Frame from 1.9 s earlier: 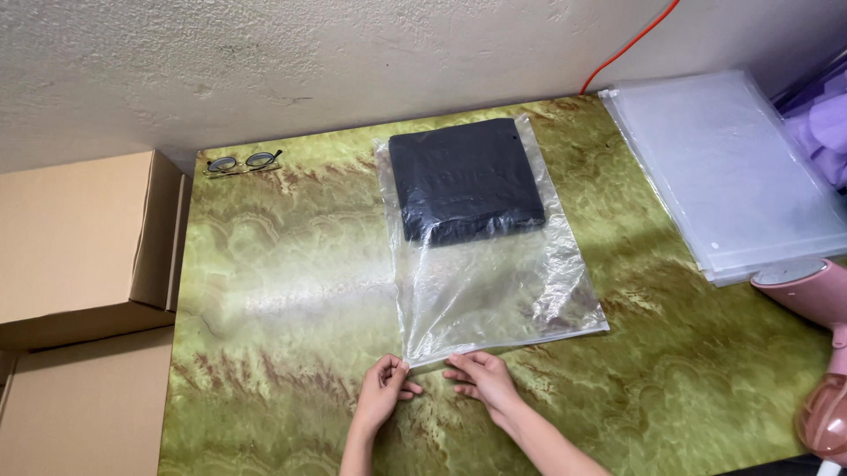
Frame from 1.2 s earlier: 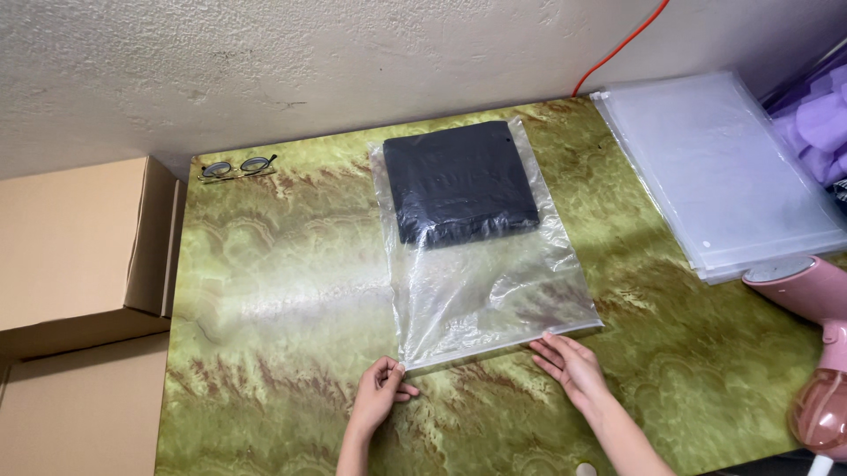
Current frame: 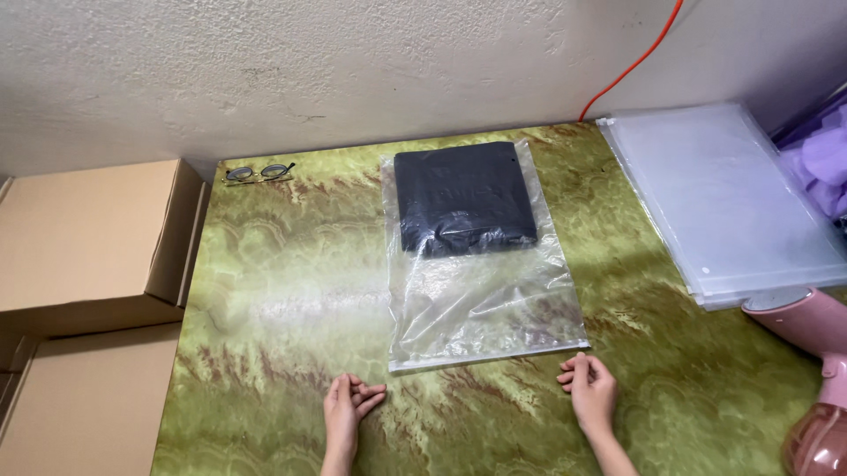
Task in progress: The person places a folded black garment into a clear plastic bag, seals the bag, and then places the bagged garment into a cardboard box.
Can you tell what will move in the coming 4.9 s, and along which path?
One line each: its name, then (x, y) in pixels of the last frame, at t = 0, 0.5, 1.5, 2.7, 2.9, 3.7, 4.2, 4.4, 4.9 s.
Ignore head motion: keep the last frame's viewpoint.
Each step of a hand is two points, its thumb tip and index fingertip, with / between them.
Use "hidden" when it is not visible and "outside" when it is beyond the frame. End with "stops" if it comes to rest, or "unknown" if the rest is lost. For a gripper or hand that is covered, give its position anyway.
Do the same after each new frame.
brown cardboard box with hinged lid: (95, 245) (95, 245) (95, 245) (95, 245) (95, 245) (105, 246) (76, 250) (95, 259) (155, 303)
left hand: (342, 374)/(358, 383) (343, 449)/(355, 445) outside outside outside outside outside outside outside
right hand: (580, 354)/(567, 367) (581, 385)/(567, 392) outside (152, 392)/(149, 403) (134, 369)/(133, 377) (80, 270)/(137, 283) (68, 282)/(97, 290) (104, 300)/(128, 307) (188, 344)/(220, 333)

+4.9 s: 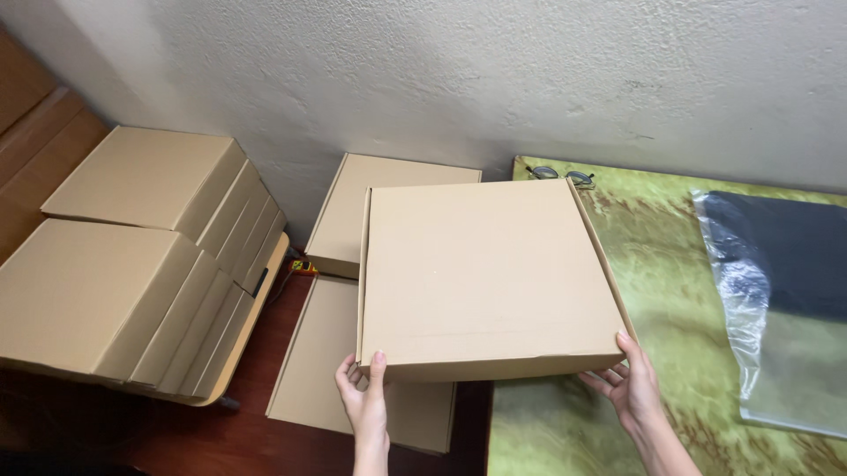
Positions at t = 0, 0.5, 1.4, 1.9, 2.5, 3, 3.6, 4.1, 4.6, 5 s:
brown cardboard box with hinged lid: (487, 278) (524, 330) (578, 365) (579, 350) (591, 347) (601, 358) (595, 351) (615, 362) (635, 385) (661, 383)
left hand: (377, 357)/(356, 355) (408, 434)/(379, 418) (491, 462)/(470, 461) (507, 463)/(490, 450) (527, 443)/(499, 440) (544, 451)/outside (541, 452)/(519, 441) (549, 475)/(517, 442) outside/(504, 441) (551, 389)/(544, 342)
right hand: (620, 337)/(616, 332) (688, 430)/(676, 413) outside (785, 461)/(766, 451) (806, 444)/(780, 437) (816, 453)/(791, 457) (800, 448)/(757, 433) outside/(818, 449) outside outside

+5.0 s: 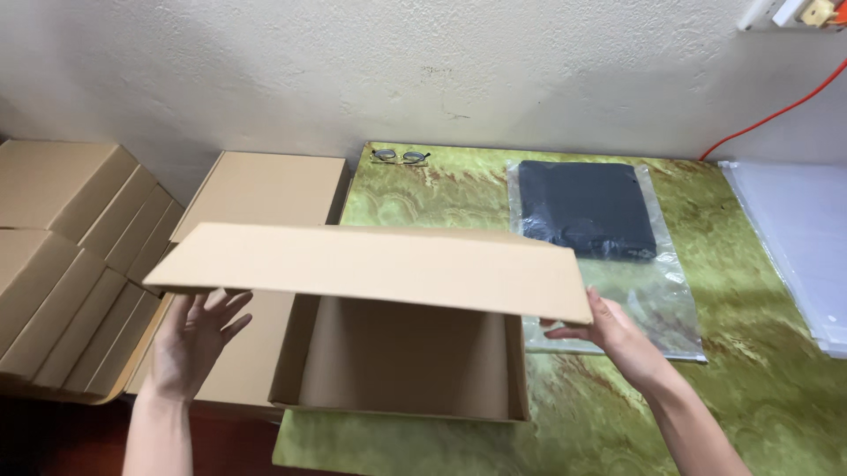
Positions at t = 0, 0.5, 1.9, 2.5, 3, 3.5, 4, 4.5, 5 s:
clear plastic bag with folded black garment: (598, 246) (598, 246) (598, 246) (598, 246) (598, 246) (603, 245) (633, 269) (664, 327) (673, 338)
brown cardboard box with hinged lid: (404, 311) (412, 231) (420, 249) (414, 239) stops
left hand: (187, 287)/(230, 264) (277, 140)/(268, 118) (320, 189)/(317, 177) (417, 207)/(425, 199) (568, 271)/(574, 260) (563, 289)/(549, 266) (597, 323)/(589, 291) (579, 333)/(568, 321) (586, 326)/(587, 331)
right hand: (585, 291)/(541, 303) (571, 165)/(560, 146) (541, 265)/(548, 254) (679, 331)/(673, 334) (702, 302)/(697, 300) (683, 296)/(681, 302) (718, 326)/(714, 330) (770, 417)/(767, 423) (798, 391)/(787, 403)

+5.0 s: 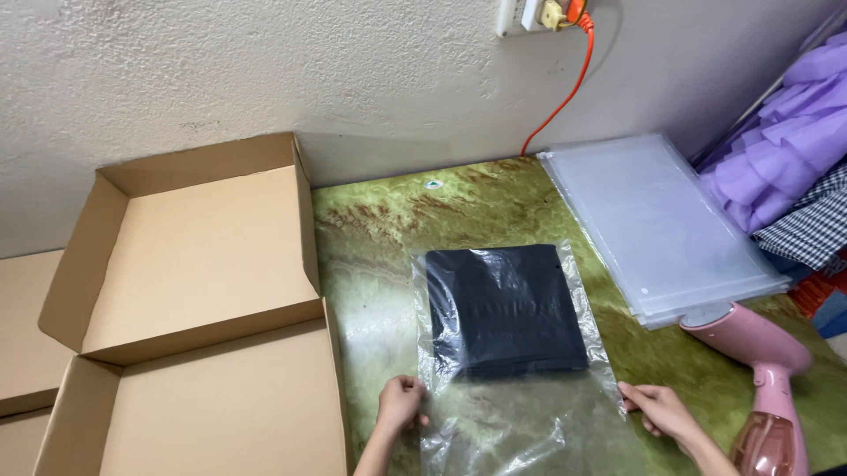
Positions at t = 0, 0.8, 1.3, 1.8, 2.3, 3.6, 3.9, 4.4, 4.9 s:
clear plastic bag with folded black garment: (511, 364) (516, 348) (528, 287) (528, 304) (513, 366) (512, 368) (511, 369) (515, 372) (514, 376)
left hand: (421, 384)/(423, 388) (427, 360)/(434, 365) (433, 271)/(436, 281) (434, 325)/(432, 340) (422, 436)/(420, 452) (408, 397)/(412, 397) (422, 382)/(425, 403) (428, 394)/(427, 401) (427, 388)/(426, 397)
right hand: (621, 386)/(619, 396) (616, 368)/(606, 370) (644, 277)/(629, 284) (647, 320)/(637, 324) (629, 425)/(619, 427) (614, 371)/(611, 369) (601, 365)/(597, 368) (604, 373)/(599, 376) (603, 366)/(599, 368)

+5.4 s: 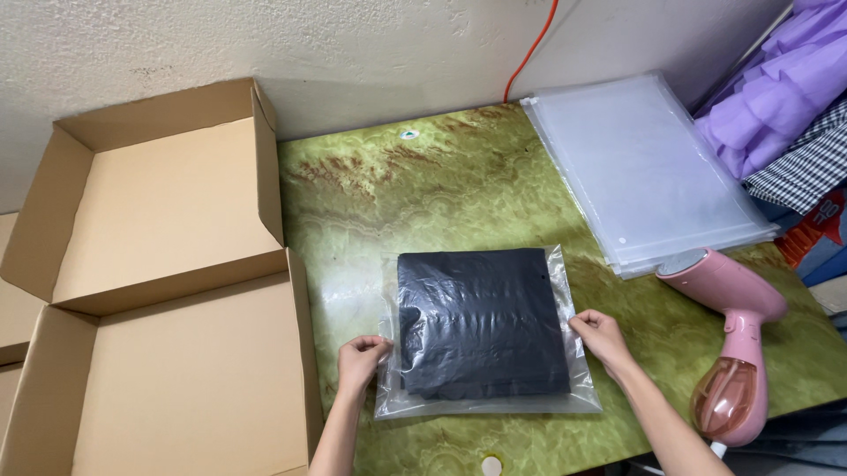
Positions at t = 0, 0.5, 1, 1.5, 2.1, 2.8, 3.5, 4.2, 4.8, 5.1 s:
clear plastic bag with folded black garment: (482, 329) (479, 329) (480, 324) (400, 300) (198, 366) (207, 384) (207, 382) (227, 381) stops
left hand: (390, 344)/(385, 343) (388, 334)/(385, 340) (390, 324)/(393, 326) (272, 323)/(276, 321) (44, 397)/(54, 398) (82, 406)/(92, 406) (76, 419)/(82, 402) (92, 419)/(78, 395) outside outside/(6, 264)
right hand: (570, 323)/(569, 324) (566, 320)/(566, 323) (571, 308)/(563, 307) (513, 278)/(506, 277) (276, 340)/(277, 338) (250, 370)/(253, 358) (246, 378)/(277, 349) (240, 371)/(260, 332) (256, 252)/(276, 237) (208, 202)/(253, 213)

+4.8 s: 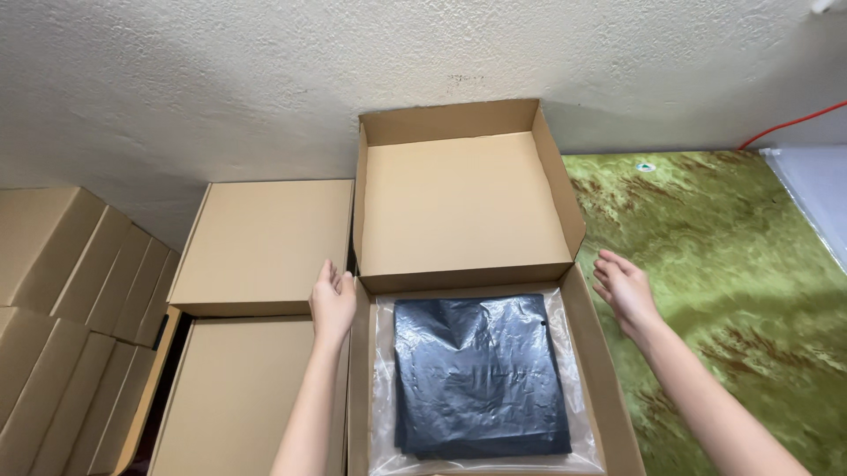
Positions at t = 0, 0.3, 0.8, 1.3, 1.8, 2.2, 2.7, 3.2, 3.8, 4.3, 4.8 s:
brown cardboard box with hinged lid: (466, 291) (462, 284) (465, 282) (466, 271) (481, 278) (498, 311) (521, 334) (546, 327) (546, 299) (558, 310) (533, 309)
left hand: (348, 278)/(329, 263) (350, 230)/(337, 236) (363, 233)/(350, 245) (364, 284)/(336, 235) (366, 306)/(360, 274) (354, 338)/(349, 299) (368, 338)/(344, 282) (415, 322)/(378, 255) (420, 314)/(400, 240) (396, 333)/(399, 275) (392, 388)/(419, 371)
right hand: (598, 266)/(601, 253) (579, 213)/(579, 227) (571, 209)/(575, 225) (593, 260)/(587, 234) (605, 272)/(594, 249) (656, 302)/(641, 259) (699, 299)/(690, 254) (695, 272)/(691, 230) (715, 270)/(714, 226) (783, 329)/(772, 269) (736, 375)/(700, 364)

